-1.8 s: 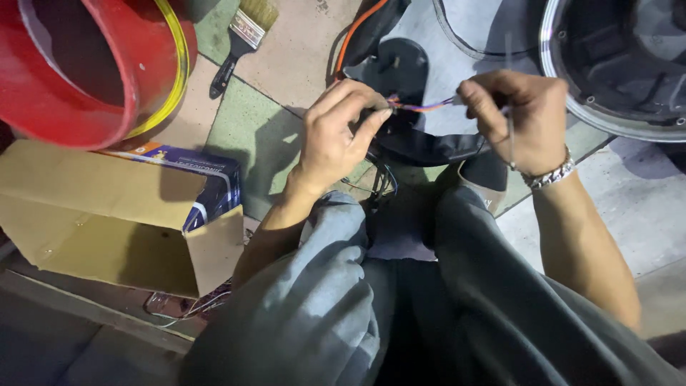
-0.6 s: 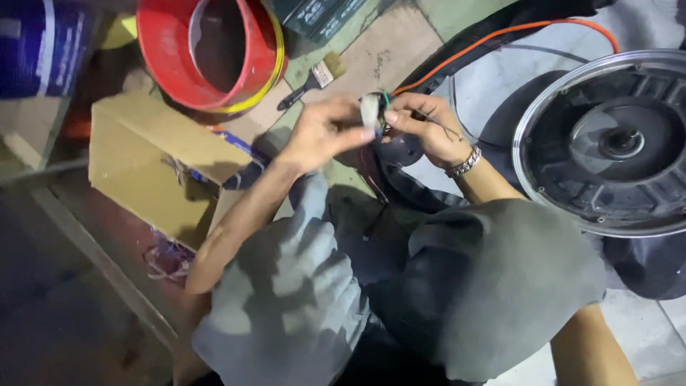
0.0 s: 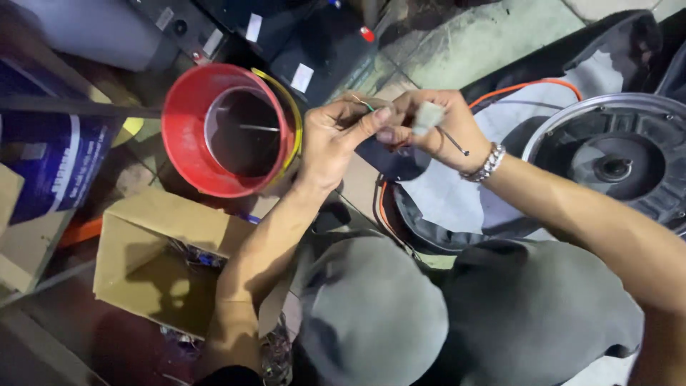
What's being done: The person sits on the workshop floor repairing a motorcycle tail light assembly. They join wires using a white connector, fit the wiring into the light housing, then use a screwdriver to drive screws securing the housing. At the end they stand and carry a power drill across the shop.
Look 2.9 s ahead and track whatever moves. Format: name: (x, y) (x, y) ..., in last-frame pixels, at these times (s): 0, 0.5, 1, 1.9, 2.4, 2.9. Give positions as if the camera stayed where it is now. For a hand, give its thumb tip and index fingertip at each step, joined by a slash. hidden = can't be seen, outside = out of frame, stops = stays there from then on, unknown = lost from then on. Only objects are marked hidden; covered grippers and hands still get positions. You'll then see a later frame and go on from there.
black oval tail light housing with wires and white connector: (394, 150) (323, 102) (315, 91) (314, 91) (322, 91) (323, 91)
thin metal spoke with bent end: (448, 136) (366, 98) (397, 78) hidden hidden hidden
left hand: (393, 108)/(386, 108) (318, 31)/(316, 10) outside outside outside outside
right hand: (373, 139)/(384, 128) (320, 58)/(327, 72) (367, 37)/(376, 54) (378, 43)/(377, 54) (378, 30)/(381, 50) (378, 24)/(383, 44)

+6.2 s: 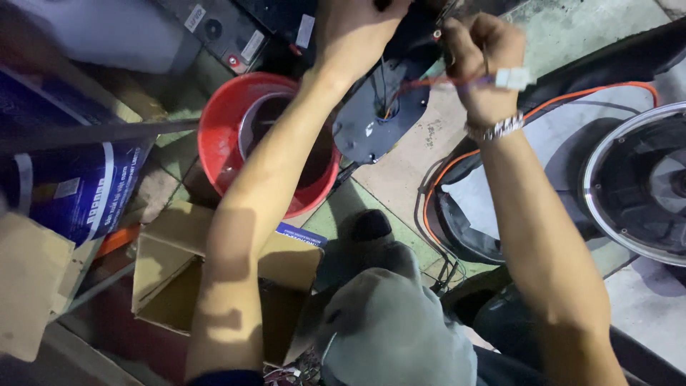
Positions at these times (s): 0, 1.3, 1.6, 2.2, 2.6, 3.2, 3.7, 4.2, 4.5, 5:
black oval tail light housing with wires and white connector: (381, 114) (549, 191) (555, 176) (550, 175) (548, 174) (547, 174) (546, 174) (550, 176) (540, 174) (528, 173)
thin metal spoke with bent end: (486, 59) (600, 229) (579, 206) (576, 208) (567, 207) (562, 207) (566, 204) (637, 216) (600, 218) (603, 233)
left hand: outside/(383, 3) (540, 184)/(542, 161) (568, 191)/(578, 182) (549, 186)/(555, 184) (549, 185)/(557, 183) (548, 186)/(551, 182) (549, 189)/(562, 176) (547, 172)/(543, 161) (547, 188)/(540, 178) (544, 194)/(548, 189)
right hand: (447, 21)/(467, 56) (573, 192)/(565, 195) (556, 196)/(550, 197) (542, 197)/(542, 194) (536, 196)/(538, 198) (535, 198)/(535, 200) (538, 193)/(542, 201) (594, 202)/(603, 186) (567, 204)/(564, 190) (559, 197)/(543, 188)

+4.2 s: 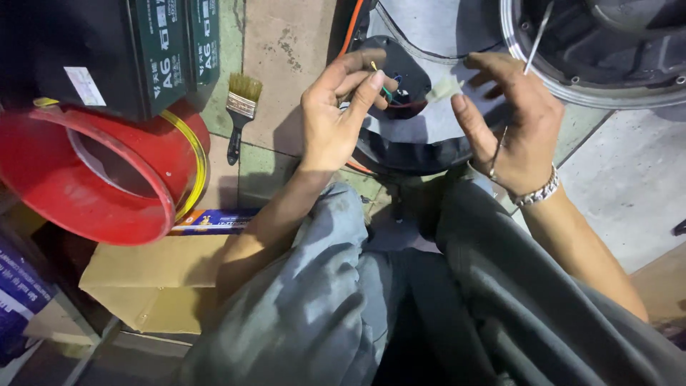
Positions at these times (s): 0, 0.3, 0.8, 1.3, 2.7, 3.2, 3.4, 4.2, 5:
thin metal spoke with bent end: (522, 91) (488, 104) (512, 115) (513, 115) (469, 95) (476, 110) (471, 114) (474, 121) (473, 123)
left hand: (378, 77)/(380, 56) (400, 94)/(393, 79) (396, 105)/(402, 94) (403, 111)/(402, 106) (390, 112)/(389, 108) (401, 105)/(400, 103) (402, 103)/(397, 97) (402, 105)/(398, 98) (404, 108)/(404, 99)
right hand: (458, 93)/(469, 60) (437, 102)/(436, 78) (442, 86)/(426, 76) (441, 85)/(423, 83) (411, 108)/(417, 93) (424, 93)/(424, 100) (419, 96)/(425, 104) (423, 93)/(427, 109) (427, 95)/(423, 105)

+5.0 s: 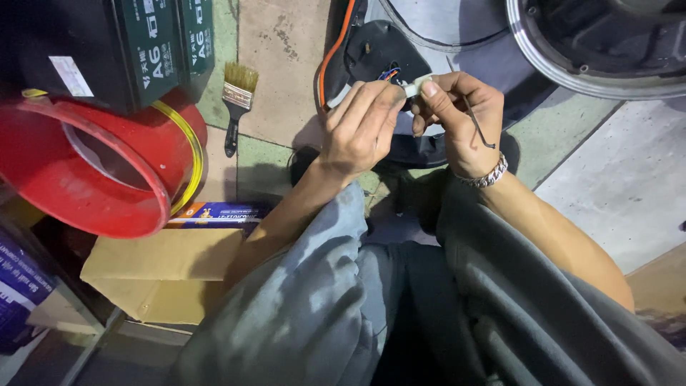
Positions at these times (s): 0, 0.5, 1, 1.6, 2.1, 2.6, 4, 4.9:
thin metal spoke with bent end: (473, 115) (474, 120) (490, 97) (437, 99) (432, 105) (429, 109) (467, 78) (428, 101)
left hand: (399, 98)/(400, 89) (401, 95)/(399, 87) (344, 99)/(342, 89) (375, 100)/(378, 85) (375, 103)/(380, 91) (367, 97)/(373, 77) (376, 79)/(376, 76) (363, 95)/(361, 89)
right hand: (424, 84)/(421, 96) (425, 84)/(425, 91) (446, 68)/(448, 86) (387, 91)/(387, 78) (386, 95)/(385, 79) (389, 99)/(384, 83) (406, 56)/(404, 51) (374, 109)/(376, 94)

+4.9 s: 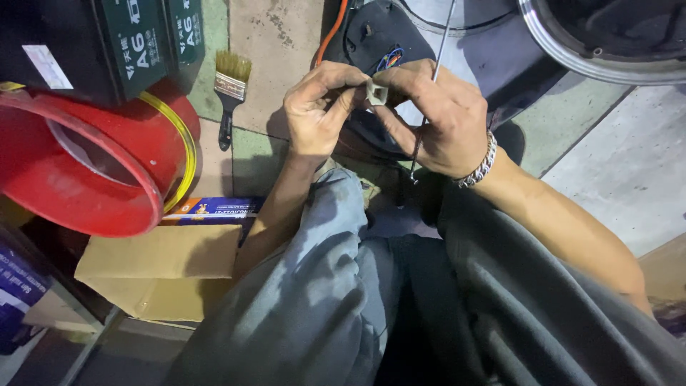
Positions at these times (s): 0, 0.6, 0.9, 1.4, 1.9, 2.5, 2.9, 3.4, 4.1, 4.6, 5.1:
black oval tail light housing with wires and white connector: (386, 45) (385, 41) (385, 43) (383, 42) (384, 42) (369, 51) (369, 81) hidden hidden hidden hidden
thin metal spoke with bent end: (433, 91) (463, 89) (462, 82) (462, 79) (462, 73) (464, 22) (528, 74) hidden hidden hidden hidden
left hand: (363, 85)/(361, 79) (372, 82)/(376, 75) (375, 82)/(378, 77) (379, 83)/(379, 73) (381, 80)/(381, 78) (353, 112)/(345, 95) (345, 197)/(336, 178) unknown
right hand: (375, 100)/(378, 84) (404, 76)/(406, 66) (407, 70)/(407, 66) (407, 72)/(411, 60) (403, 76)/(408, 61) (444, 46)/(436, 13) (465, 86)/(467, 62) unknown

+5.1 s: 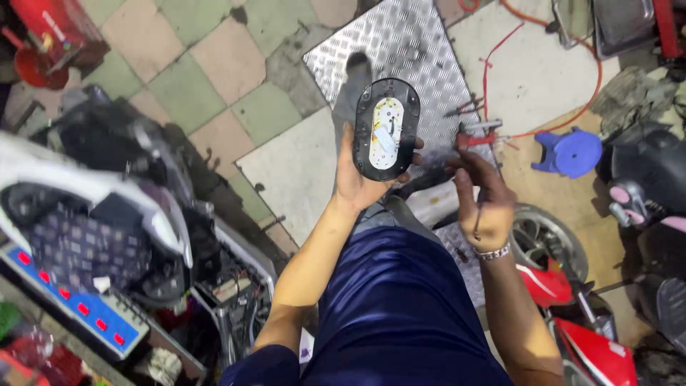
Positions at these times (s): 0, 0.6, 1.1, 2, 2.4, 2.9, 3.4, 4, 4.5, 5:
black oval tail light housing with wires and white connector: (386, 129) outside outside outside outside outside outside outside outside outside
thin metal spoke with bent end: (477, 214) outside hidden hidden outside stops
left hand: (345, 120)/(403, 126) outside outside outside outside outside outside outside outside outside
right hand: (458, 170)/(461, 152) outside outside outside outside outside outside outside outside outside

